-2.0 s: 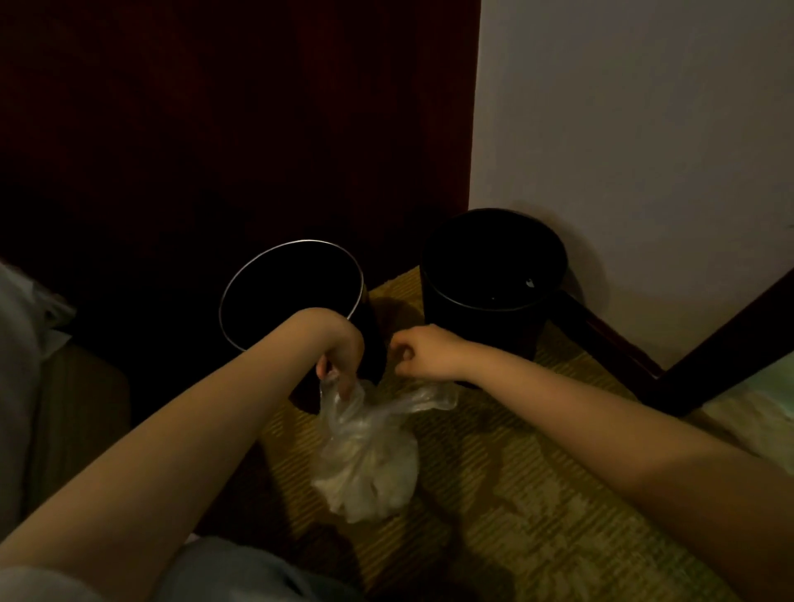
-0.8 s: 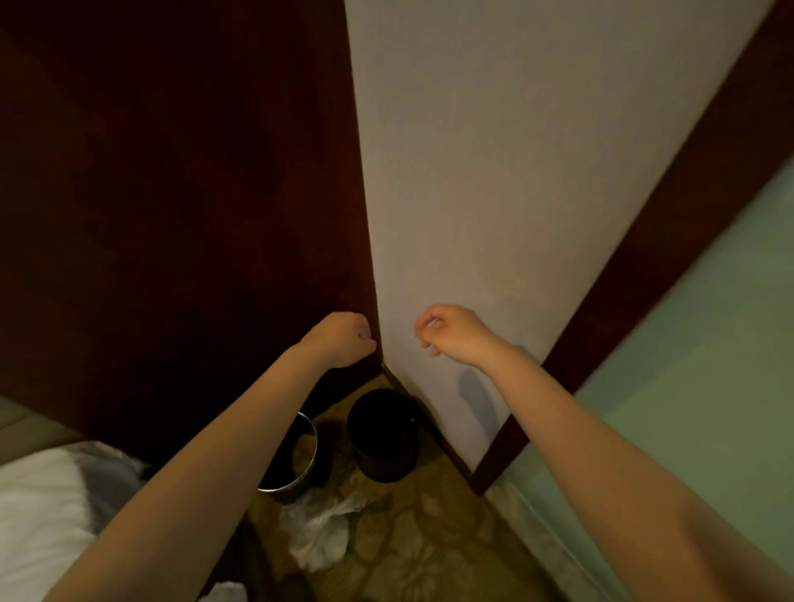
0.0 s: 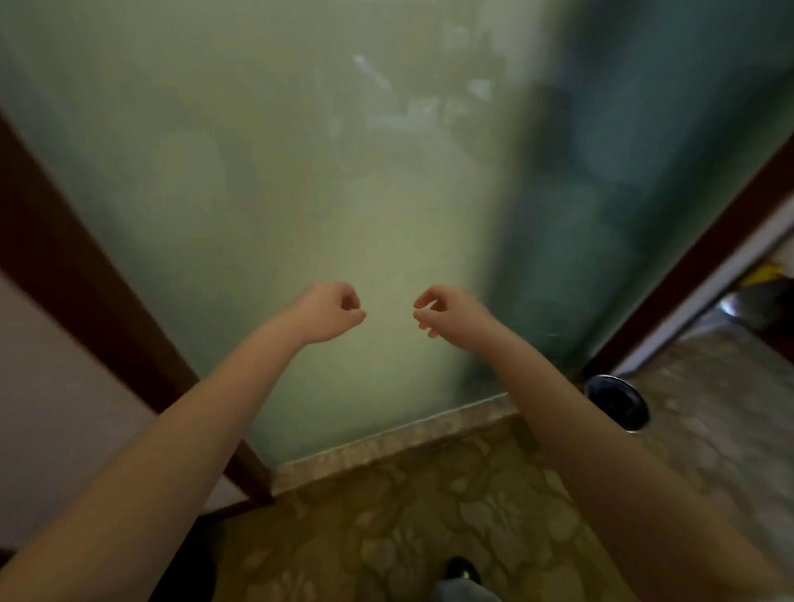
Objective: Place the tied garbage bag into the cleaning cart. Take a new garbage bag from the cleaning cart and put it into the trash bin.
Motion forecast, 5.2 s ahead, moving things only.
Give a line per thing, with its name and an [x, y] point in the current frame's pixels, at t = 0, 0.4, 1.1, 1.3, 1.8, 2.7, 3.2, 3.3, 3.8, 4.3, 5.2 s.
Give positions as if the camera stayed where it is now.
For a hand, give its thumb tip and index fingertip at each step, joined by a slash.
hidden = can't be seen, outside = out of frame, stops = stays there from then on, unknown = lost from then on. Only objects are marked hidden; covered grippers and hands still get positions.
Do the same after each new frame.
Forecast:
left hand: [361, 311]/[355, 309] [671, 304]/[659, 302] outside outside outside outside outside outside outside outside outside
right hand: [414, 313]/[413, 311] [746, 328]/[750, 327] outside outside outside outside outside outside outside outside outside

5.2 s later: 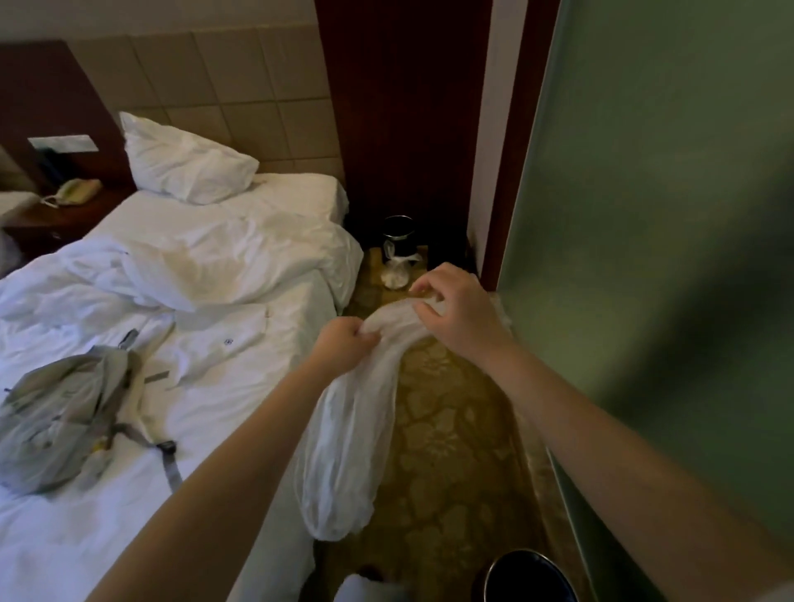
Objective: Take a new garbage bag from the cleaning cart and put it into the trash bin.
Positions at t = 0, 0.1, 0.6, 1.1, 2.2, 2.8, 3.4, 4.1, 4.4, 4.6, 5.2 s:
clear plastic bin liner: [354, 410] [354, 360] [377, 177] [421, 123] [446, 141] [452, 201] [451, 219] stops
left hand: [377, 333]/[362, 347] [367, 297]/[356, 309] [378, 141]/[378, 153] [421, 92]/[419, 102] [435, 141]/[432, 143] [443, 206]/[439, 209] [437, 229]/[436, 229] [440, 224]/[438, 222] [446, 216]/[444, 217] [437, 216]/[433, 218] [443, 213]/[443, 215]
right hand: [415, 300]/[415, 294] [408, 282]/[408, 285] [388, 183]/[404, 176] [421, 117]/[432, 119] [450, 150]/[453, 149] [455, 214]/[457, 213] [456, 234]/[461, 231] [463, 227]/[466, 228] [458, 220]/[460, 220] [466, 228]/[469, 229] [452, 222]/[451, 218]

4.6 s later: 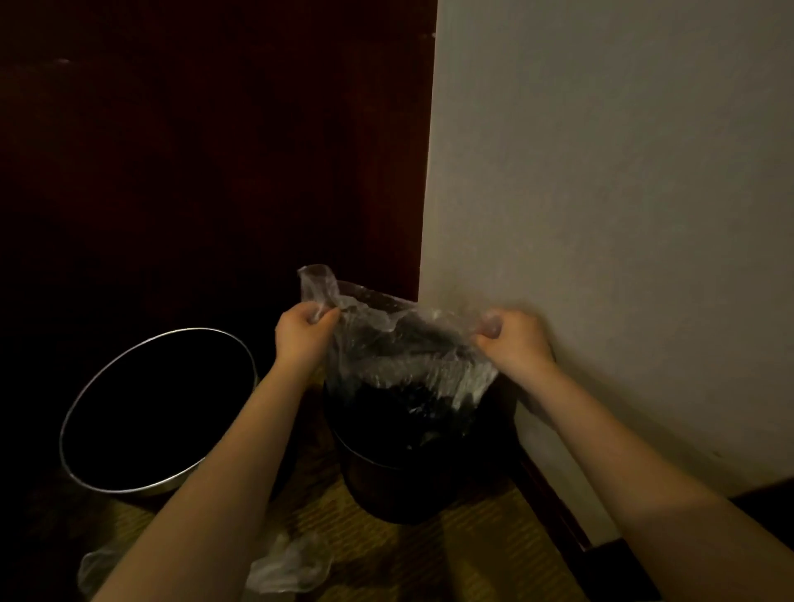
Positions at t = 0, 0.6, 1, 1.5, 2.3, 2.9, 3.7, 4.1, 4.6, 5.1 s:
clear plastic bin liner: [407, 357] [406, 349] [426, 352] [433, 353] [427, 343] [425, 348] [405, 354] [414, 346] [406, 345] [413, 388]
left hand: [337, 307]/[326, 328] [373, 308]/[371, 315] [393, 260]/[380, 306] [394, 307]/[390, 317] [343, 364]/[337, 368] [410, 441]/[423, 417] [359, 401]/[373, 364] [389, 389]/[384, 368] [378, 411]/[379, 365] [346, 491]/[357, 481]
right hand: [473, 333]/[478, 329] [416, 329]/[407, 311] [452, 322]/[457, 326] [419, 309]/[440, 325] [509, 290]/[507, 288] [426, 349]/[421, 358] [449, 454]/[425, 357] [449, 378]/[446, 344] [458, 386]/[460, 379] [469, 502]/[457, 494]

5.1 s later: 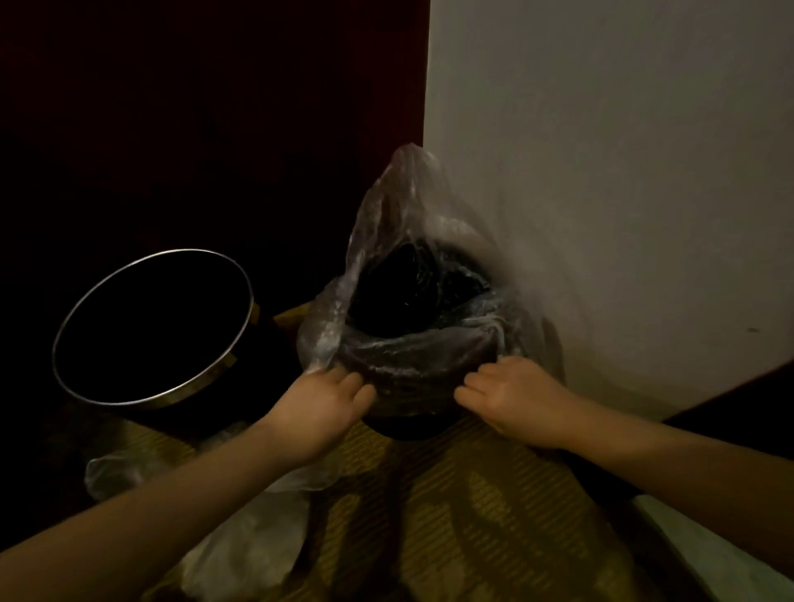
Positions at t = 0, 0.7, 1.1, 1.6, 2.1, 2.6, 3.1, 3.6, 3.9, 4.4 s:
clear plastic bin liner: [418, 298] [417, 324] [404, 307] [402, 269] [414, 296] [413, 315] [419, 311] [416, 312] [416, 315] [419, 309]
left hand: [353, 401]/[363, 390] [381, 378]/[380, 350] [385, 295]/[379, 279] [384, 257]/[361, 222] [366, 285]/[339, 274] [374, 301]/[356, 280] [382, 392]/[380, 379] [400, 424]/[392, 419] [429, 377]/[415, 345] [402, 363]/[372, 358]
right hand: [478, 407]/[466, 399] [459, 387]/[469, 360] [436, 274]/[428, 232] [414, 255]/[424, 203] [446, 281]/[471, 262] [438, 299]/[444, 272] [452, 415]/[451, 400] [455, 428]/[453, 428] [457, 377]/[449, 341] [440, 400]/[426, 359]

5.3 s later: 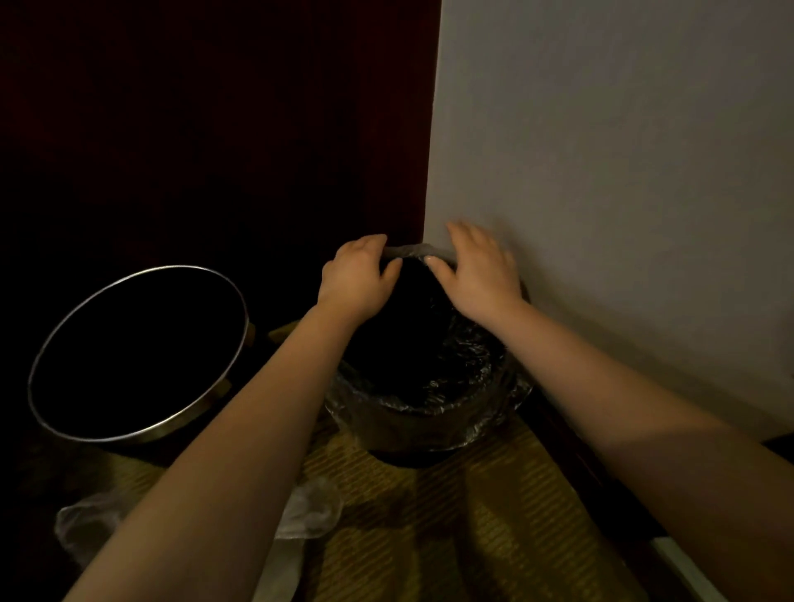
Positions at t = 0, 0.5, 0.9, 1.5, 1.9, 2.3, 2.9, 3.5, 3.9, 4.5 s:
clear plastic bin liner: [422, 348] [426, 342] [415, 346] [345, 336] stops
black bin shell with silver rim: [146, 362] [146, 362] [146, 362] [146, 362] [155, 364] [146, 364] outside outside [390, 141] [401, 296]
left hand: [397, 254]/[381, 230] [364, 278]/[354, 284] [366, 278]/[352, 268] [177, 282]/[169, 267] [65, 366]/[28, 327] [50, 391]/[17, 344] outside outside [255, 55]/outside [315, 245]/[316, 186]
right hand: [430, 252]/[448, 219] [437, 287]/[452, 258] [423, 289]/[419, 263] [235, 321]/[240, 298] [229, 339]/[246, 286] [235, 340]/[240, 279] [204, 211]/[212, 128] [512, 36]/outside [626, 134]/[627, 48] [522, 305]/[542, 239]

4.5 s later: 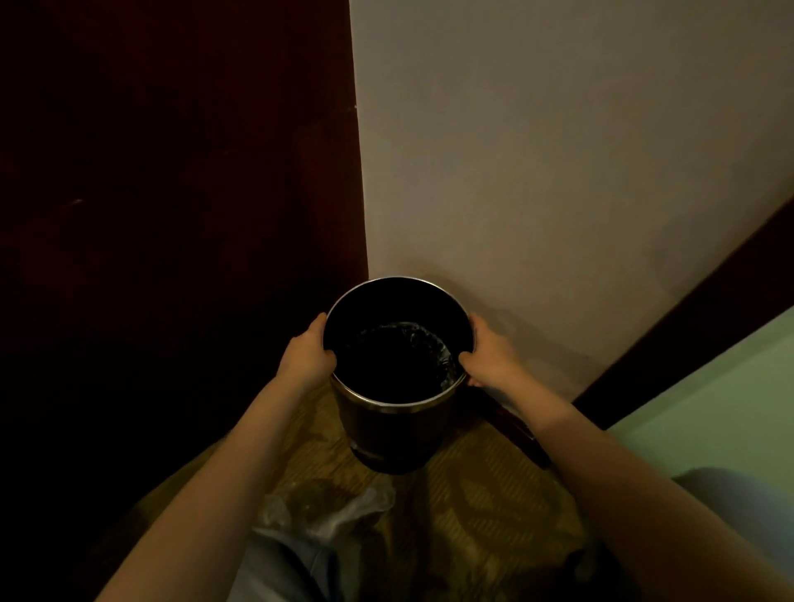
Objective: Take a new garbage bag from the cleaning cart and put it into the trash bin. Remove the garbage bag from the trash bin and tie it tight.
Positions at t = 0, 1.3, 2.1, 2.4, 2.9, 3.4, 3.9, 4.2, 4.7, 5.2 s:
tied white garbage bag: [316, 528] [306, 563] [313, 491] [249, 386] hidden hidden hidden hidden hidden hidden
black bin shell with silver rim: [398, 366] [416, 382] [416, 382] [416, 382] [416, 382] [416, 382] hidden hidden hidden hidden
left hand: [334, 347]/[321, 307] [279, 486]/[264, 466] [252, 497]/[240, 499] [147, 399]/[123, 408] unknown
right hand: [462, 353]/[462, 311] [306, 510]/[301, 492] [312, 476]/[326, 478] [269, 364]/[290, 366] unknown

